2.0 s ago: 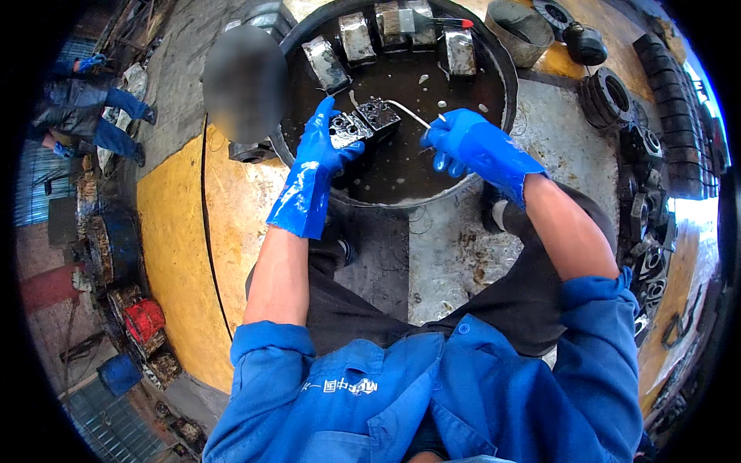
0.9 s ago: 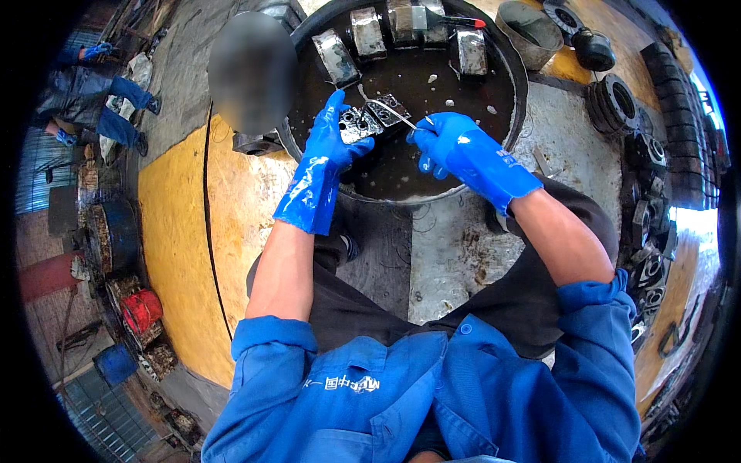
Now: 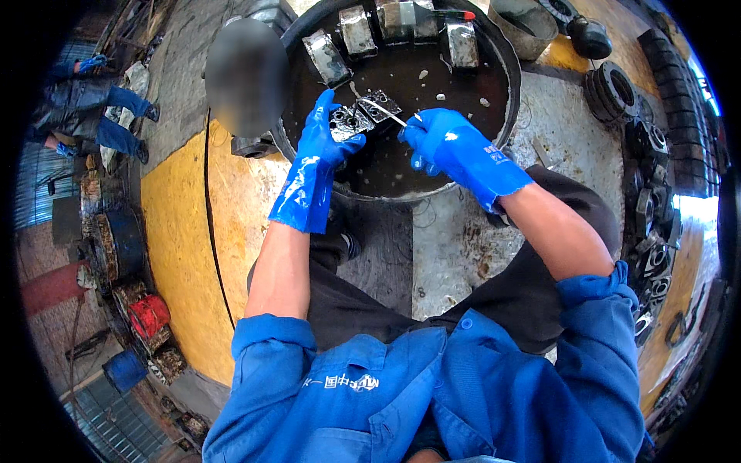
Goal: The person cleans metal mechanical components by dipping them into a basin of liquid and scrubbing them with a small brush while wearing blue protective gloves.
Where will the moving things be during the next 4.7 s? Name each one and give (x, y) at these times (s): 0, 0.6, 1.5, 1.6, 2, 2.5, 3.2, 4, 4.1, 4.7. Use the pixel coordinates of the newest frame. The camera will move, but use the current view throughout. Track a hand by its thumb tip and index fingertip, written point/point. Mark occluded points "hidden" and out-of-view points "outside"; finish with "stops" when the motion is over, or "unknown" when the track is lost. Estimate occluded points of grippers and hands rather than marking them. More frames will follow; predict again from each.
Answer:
bent metal pick: (389, 113) (381, 133) (388, 124) (388, 134) (410, 105) (407, 122) (407, 129) (387, 120) (371, 118) (367, 123)
right hand: (404, 133)/(404, 140) (398, 151)/(401, 157) (400, 144)/(406, 152) (403, 151)/(409, 156) (423, 124)/(423, 131) (421, 137)/(422, 145) (420, 145)/(425, 150) (400, 131)/(405, 141) (391, 133)/(395, 144) (392, 137)/(399, 144)

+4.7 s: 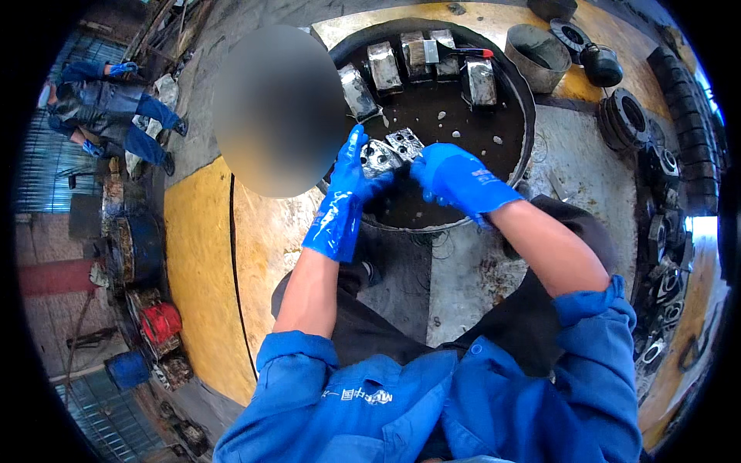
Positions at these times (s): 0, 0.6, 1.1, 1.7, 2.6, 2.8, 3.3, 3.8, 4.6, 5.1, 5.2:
bent metal pick: (392, 159) (388, 163) (384, 169) (420, 130) (423, 145) (427, 153) (430, 148) (425, 148) (457, 119) (439, 116) (447, 120)
right hand: (415, 173)/(422, 180) (401, 187)/(403, 195) (397, 192)/(396, 200) (434, 154)/(433, 162) (448, 164)/(447, 161) (447, 170)/(448, 167) (446, 176)/(449, 175) (444, 173)/(444, 172) (477, 141)/(479, 138) (449, 135)/(450, 147) (457, 138)/(466, 144)

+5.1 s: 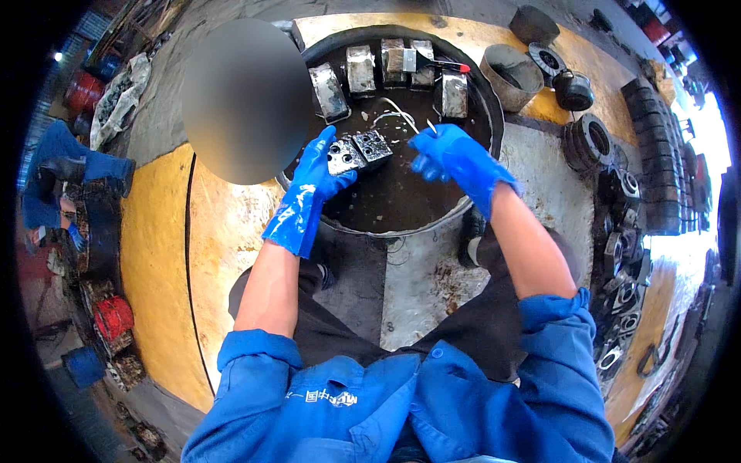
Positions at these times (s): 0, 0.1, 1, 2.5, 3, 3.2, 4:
brush with red-tipped handle: (431, 63) (431, 63) (431, 63) (431, 171) (419, 171) (413, 172) (383, 173)
left hand: (352, 177)/(330, 129) (348, 168)/(329, 131) (346, 177)/(323, 133) (362, 170)/(327, 136) (355, 180)/(316, 139) (350, 185)/(311, 143) (357, 182)/(318, 141)
right hand: (416, 141)/(416, 153) (424, 145)/(431, 152) (509, 111)/(506, 106) (464, 165)/(463, 159) (421, 184)/(411, 171) (407, 189)/(397, 177) (413, 158)/(402, 146)

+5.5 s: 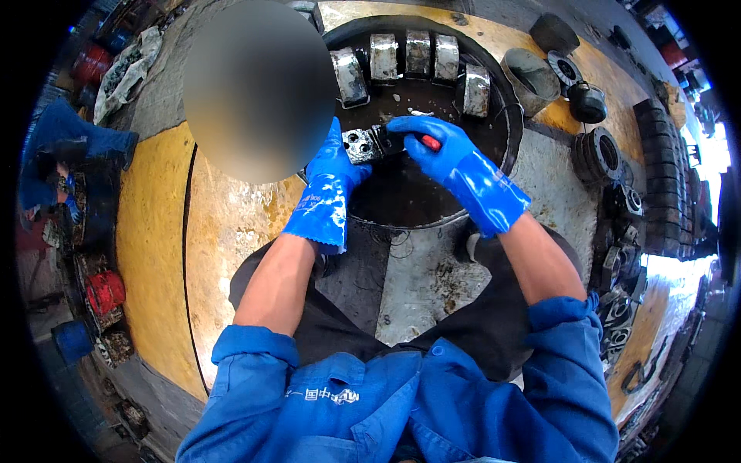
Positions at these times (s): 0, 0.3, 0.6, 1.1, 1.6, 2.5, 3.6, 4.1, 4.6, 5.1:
brush with red-tipped handle: (399, 139) (382, 154) (380, 157) (394, 137) (405, 123) (404, 118) (434, 110) (371, 118) (384, 121) (386, 120)
split metal housing with bolt holes: (372, 144) (364, 140) (361, 140) (366, 143) (360, 142) (356, 141) (375, 143) (366, 150) stops
left hand: (364, 170)/(329, 118) (364, 166)/(328, 115) (368, 163)/(329, 121) (365, 167)/(332, 125) (358, 168)/(332, 123) (345, 164)/(318, 118) (368, 167)/(330, 118) (370, 165)/(327, 122) (361, 171)/(332, 125) (361, 171)/(334, 126)
right hand: (409, 142)/(395, 128) (393, 170)/(374, 160) (386, 179)/(365, 174) (393, 158)/(377, 149) (391, 122)/(380, 113) (412, 97)/(405, 98) (435, 98)/(430, 96) (383, 104)/(374, 97) (387, 104)/(380, 97) (396, 101)/(387, 96)

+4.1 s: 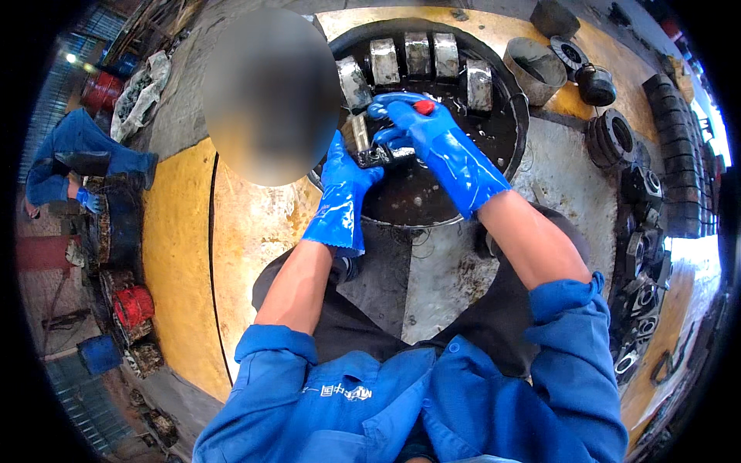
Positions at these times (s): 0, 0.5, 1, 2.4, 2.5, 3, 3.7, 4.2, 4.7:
brush with red-tipped handle: (379, 123) (392, 125) (393, 124) (433, 114) (443, 115) (410, 146) (414, 142) (393, 150) (390, 160)
right hand: (389, 109)/(381, 102) (393, 108)/(386, 102) (401, 104)/(393, 100) (432, 99)/(424, 95) (440, 101)/(433, 96) (421, 156)/(409, 148) (423, 159)/(406, 151) (396, 168)/(380, 163) (401, 173)/(385, 168)

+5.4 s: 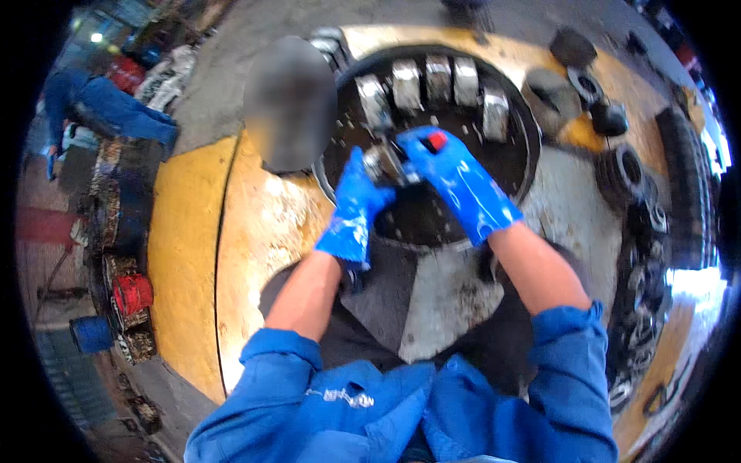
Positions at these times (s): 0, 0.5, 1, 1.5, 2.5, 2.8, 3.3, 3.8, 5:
brush with red-tipped handle: (403, 157) (409, 139) (418, 168) (458, 161) (416, 142) (402, 159) (402, 146) (413, 147) (455, 147)
left hand: (389, 192)/(353, 151) (397, 194)/(361, 153) (395, 191)/(363, 154) (393, 193)/(357, 149) (391, 194)/(356, 149) (393, 195)/(356, 150) (390, 193)/(354, 148) (387, 193)/(352, 147) (409, 193)/(417, 145)
right hand: (404, 146)/(398, 144) (414, 128)/(411, 129) (420, 158)/(416, 160) (464, 140)/(459, 144) (418, 128)/(414, 126) (405, 140)/(400, 142) (400, 131)/(394, 131) (415, 134)/(410, 138) (454, 148)/(455, 153)

